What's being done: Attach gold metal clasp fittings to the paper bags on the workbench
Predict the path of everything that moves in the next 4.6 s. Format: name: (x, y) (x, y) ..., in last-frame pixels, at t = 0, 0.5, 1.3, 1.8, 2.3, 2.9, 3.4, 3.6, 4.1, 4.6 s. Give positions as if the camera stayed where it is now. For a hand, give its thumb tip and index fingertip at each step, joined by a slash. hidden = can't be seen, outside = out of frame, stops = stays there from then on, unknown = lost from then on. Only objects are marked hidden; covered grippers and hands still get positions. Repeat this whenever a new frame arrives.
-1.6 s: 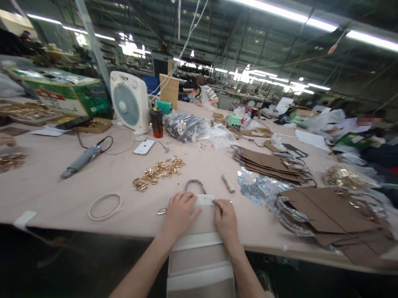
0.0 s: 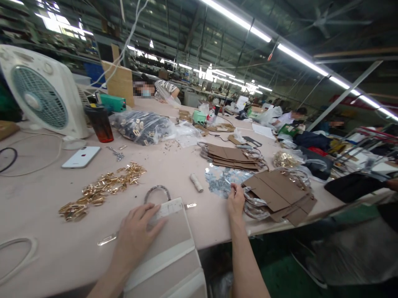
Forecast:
beige bag panel with handle: (165, 252) (166, 252) (165, 251) (165, 265) (167, 255) (167, 250) (162, 257) (164, 268) (161, 274) (160, 273)
small silver backing plate: hidden hidden hidden hidden hidden hidden (222, 189) (224, 190) (158, 210) (155, 215)
right hand: (234, 189)/(231, 185) (230, 196)/(226, 193) (228, 197)/(227, 197) (228, 197)/(226, 195) (230, 196)/(226, 193) (229, 195)/(225, 190) (224, 189)/(222, 188) (221, 190)/(223, 190) (159, 211)/(159, 213) (158, 212)/(158, 214)

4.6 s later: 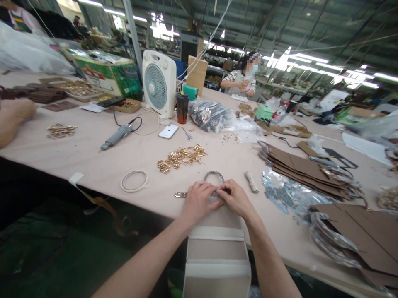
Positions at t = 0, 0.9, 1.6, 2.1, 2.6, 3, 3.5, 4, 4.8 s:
beige bag panel with handle: (217, 240) (216, 239) (219, 240) (221, 228) (221, 228) (219, 231) (218, 238) (222, 228) (223, 235)
left hand: (221, 202)/(220, 190) (219, 201)/(219, 190) (220, 202)/(219, 189) (222, 200)/(219, 187) (221, 199)/(219, 186) (221, 199)/(220, 187) (222, 200)/(227, 191) (234, 198)/(234, 194) (236, 202)/(236, 195)
right hand: (219, 191)/(219, 193) (218, 192)/(216, 192) (258, 179)/(259, 176) (283, 194)/(280, 189) (269, 191)/(269, 186) (267, 185)/(266, 183) (264, 186)/(265, 185) (267, 186)/(266, 186) (268, 182)/(266, 182)

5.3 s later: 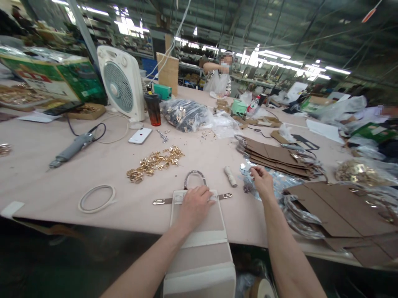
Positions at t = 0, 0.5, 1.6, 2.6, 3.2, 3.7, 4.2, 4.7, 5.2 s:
beige bag panel with handle: (200, 243) (199, 244) (201, 237) (193, 246) (190, 244) (190, 245) (187, 244) (188, 244) (194, 241)
small silver backing plate: (251, 169) (220, 187) (211, 195) stops
small silver backing plate: hidden hidden hidden (230, 178) (184, 190) (183, 189) (175, 197) (174, 198) (181, 194)
left hand: (214, 202)/(213, 197) (216, 204)/(213, 193) (214, 202)/(213, 193) (181, 207)/(179, 193) (179, 200)/(181, 195) (182, 207)/(178, 189) (182, 205)/(178, 192) (181, 205)/(178, 191) (187, 205)/(190, 192)
right hand: (251, 168)/(249, 169) (222, 188)/(221, 190) (225, 188)/(224, 183) (230, 182)/(230, 177) (183, 190)/(183, 188) (182, 189)/(182, 187) (178, 195)/(175, 195) (178, 197)/(175, 195) (235, 168)/(237, 164)

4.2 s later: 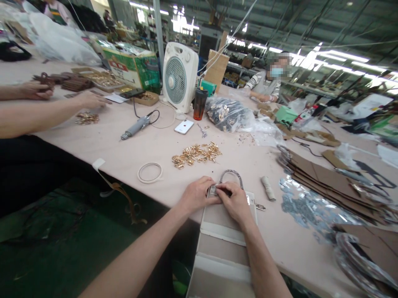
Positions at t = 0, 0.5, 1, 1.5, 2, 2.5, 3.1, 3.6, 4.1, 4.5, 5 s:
beige bag panel with handle: (224, 239) (225, 240) (234, 240) (231, 239) (230, 238) (230, 237) stops
gray cylindrical pressing tool: (268, 189) (268, 189) (268, 189) (275, 185) (266, 194) (259, 192) (251, 191) (254, 190) (254, 190) (253, 190) (252, 198)
left hand: (221, 201)/(218, 187) (220, 200)/(219, 186) (229, 202)/(234, 192) (252, 223)/(254, 208) (252, 220)/(254, 207) (250, 214)/(252, 204) (248, 211)/(250, 202) (250, 210)/(252, 203) (249, 210)/(252, 202) (249, 211)/(251, 202) (251, 210)/(250, 195)
right hand: (219, 190)/(216, 189) (218, 192)/(215, 189) (289, 181)/(289, 177) (281, 180)/(275, 177) (279, 181)/(273, 189) (274, 174)/(266, 183) (260, 171)/(255, 181) (264, 171)/(259, 182) (260, 167)/(257, 177) (260, 172)/(256, 183) (260, 187)/(256, 196)

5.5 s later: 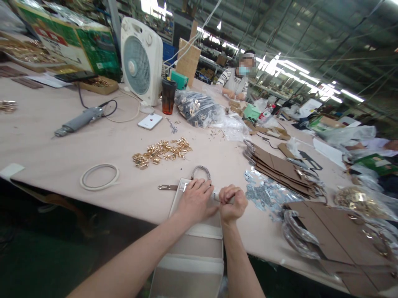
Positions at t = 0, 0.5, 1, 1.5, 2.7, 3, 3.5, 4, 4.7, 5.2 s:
gray cylindrical pressing tool: (221, 198) (218, 191) (219, 192) (221, 192) (209, 182) (207, 182) (203, 185) (212, 187) (203, 191) (215, 187)
left hand: (217, 207)/(215, 189) (217, 207)/(215, 189) (217, 208)/(215, 187) (218, 207)/(215, 186) (199, 191)/(201, 187) stops
right hand: (241, 192)/(230, 201) (230, 178)/(223, 188) (234, 175)/(227, 187) (234, 176)/(228, 187) (220, 159)/(215, 169) (218, 160)/(214, 171) (212, 167)/(208, 179) (224, 177)/(218, 189) (207, 182)/(202, 192) (232, 171)/(225, 182)

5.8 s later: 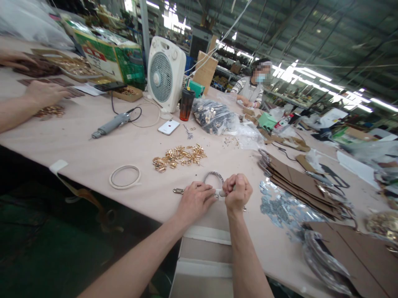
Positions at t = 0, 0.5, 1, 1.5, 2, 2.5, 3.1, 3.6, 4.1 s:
gray cylindrical pressing tool: (225, 192) (220, 193) (223, 193) (229, 192) (219, 188) (220, 190) (214, 191) stops
right hand: (236, 175)/(230, 186) (232, 173)/(227, 185) (234, 171)/(228, 183) (243, 173)/(237, 183) (225, 165)/(222, 175) (231, 174)/(227, 186) (220, 175)/(217, 187) (220, 167)/(218, 180) (227, 170)/(224, 183)

